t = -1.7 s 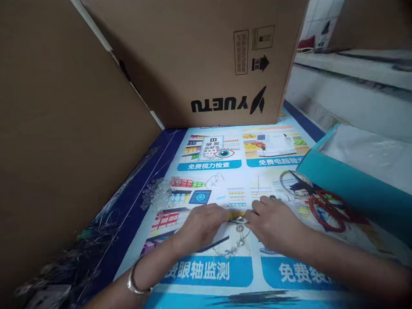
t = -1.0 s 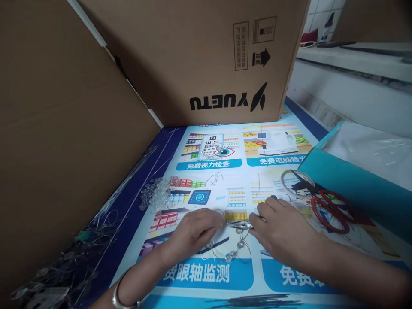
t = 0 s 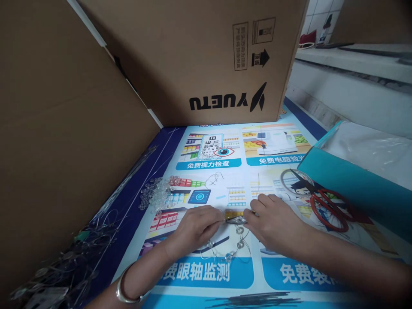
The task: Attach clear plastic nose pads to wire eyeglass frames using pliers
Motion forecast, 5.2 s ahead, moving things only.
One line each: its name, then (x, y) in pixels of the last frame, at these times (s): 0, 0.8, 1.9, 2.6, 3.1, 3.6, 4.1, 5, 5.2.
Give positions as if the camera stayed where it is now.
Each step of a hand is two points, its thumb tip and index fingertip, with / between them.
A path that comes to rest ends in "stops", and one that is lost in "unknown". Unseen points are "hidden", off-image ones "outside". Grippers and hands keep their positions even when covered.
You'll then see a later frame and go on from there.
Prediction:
needle-nose pliers with yellow handles: (243, 221) (243, 218) (244, 218) (253, 240) (257, 239) (261, 240) (258, 236) (253, 237) (252, 238)
wire frame with clear plastic pieces: (229, 240) (229, 239) (229, 238) (232, 244) (235, 251) (235, 254) (236, 254) (233, 259) (234, 261)
left hand: (221, 222)/(225, 222) (220, 222)/(225, 223) (221, 224)/(227, 224) (215, 229)/(220, 228) (215, 232)/(218, 234) (216, 232)/(217, 234) (215, 230)/(217, 230) (222, 229)/(224, 233) (225, 231)/(227, 232)
right hand: (249, 222)/(249, 218) (248, 221)/(249, 217) (249, 219)/(251, 218) (258, 246)/(259, 240) (261, 246)/(262, 239) (265, 247)/(266, 240) (264, 242)/(262, 234) (263, 241)/(257, 233) (263, 243)/(255, 233)

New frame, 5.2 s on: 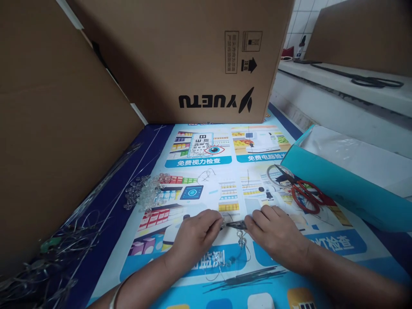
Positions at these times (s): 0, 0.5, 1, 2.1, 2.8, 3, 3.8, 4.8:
left hand: (219, 221)/(221, 222) (221, 223)/(221, 225) (221, 221)/(223, 223) (220, 222)/(224, 224) (221, 224)/(225, 227) (221, 225)/(223, 228) (218, 231)/(224, 236) (222, 227)/(224, 229)

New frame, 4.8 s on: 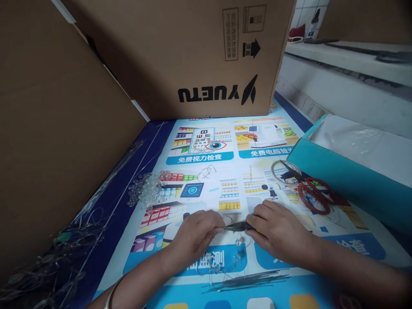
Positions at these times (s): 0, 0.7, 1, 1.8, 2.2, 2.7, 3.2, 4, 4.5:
right hand: (250, 232)/(249, 226) (249, 232)/(251, 228) (249, 233)/(252, 228) (251, 233)/(251, 228) (248, 234)/(251, 228) (249, 236)/(251, 229) (251, 237)/(249, 228) (250, 237)/(253, 233) (250, 237)/(252, 232)

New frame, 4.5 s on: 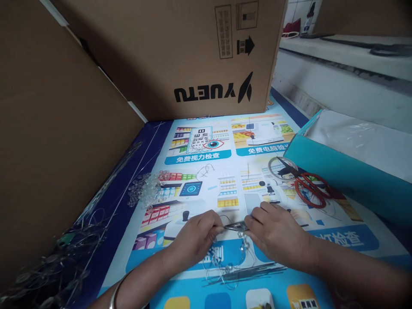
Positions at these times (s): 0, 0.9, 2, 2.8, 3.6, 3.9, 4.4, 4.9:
left hand: (220, 227)/(221, 232) (218, 226)/(221, 227) (216, 228)/(220, 230) (216, 228)/(220, 232) (218, 229)/(224, 227) (217, 223)/(219, 226) (219, 220)/(220, 222) (220, 225)/(221, 225)

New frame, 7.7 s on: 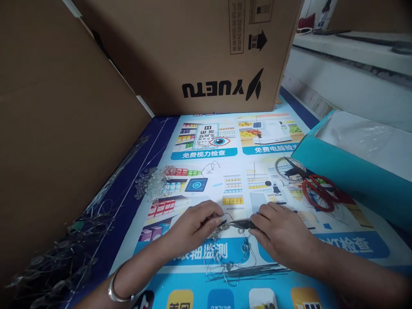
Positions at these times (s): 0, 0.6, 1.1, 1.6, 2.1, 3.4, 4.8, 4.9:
needle-nose pliers with yellow handles: (248, 224) (245, 228) (243, 229) (243, 231) (242, 222) (233, 161) (232, 162) (235, 164)
wire frame with clear plastic pieces: (230, 248) (227, 249) (224, 247) (225, 246) (225, 235) (222, 217) stops
left hand: (220, 218)/(225, 219) (218, 218)/(217, 224) (216, 214)/(218, 215) (215, 214)/(217, 217) (210, 208)/(216, 210) (200, 200)/(205, 201) (209, 202)/(208, 204) (209, 203)/(208, 205)
right hand: (253, 230)/(254, 227) (250, 234)/(249, 227) (247, 237)/(245, 226) (247, 237)/(246, 227) (249, 228)/(247, 222) (230, 164)/(236, 164) (231, 165)/(236, 163) (236, 167)/(240, 164)

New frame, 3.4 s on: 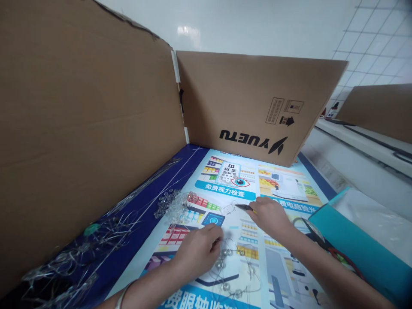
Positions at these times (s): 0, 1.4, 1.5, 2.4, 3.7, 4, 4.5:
needle-nose pliers with yellow handles: (252, 208) (249, 207) (253, 211) (257, 234) (260, 249) (256, 252) (255, 248)
left hand: (215, 241)/(220, 244) (225, 246)/(222, 248) (226, 248)/(222, 250) (240, 235)/(237, 243) (228, 250)/(227, 242) (231, 242)/(227, 252) (232, 240)/(228, 249)
right hand: (249, 210)/(254, 211) (249, 211)/(253, 209) (254, 214)/(257, 213) (271, 243)/(260, 230) (262, 255)/(261, 256) (257, 257)/(255, 251) (256, 255)/(256, 248)

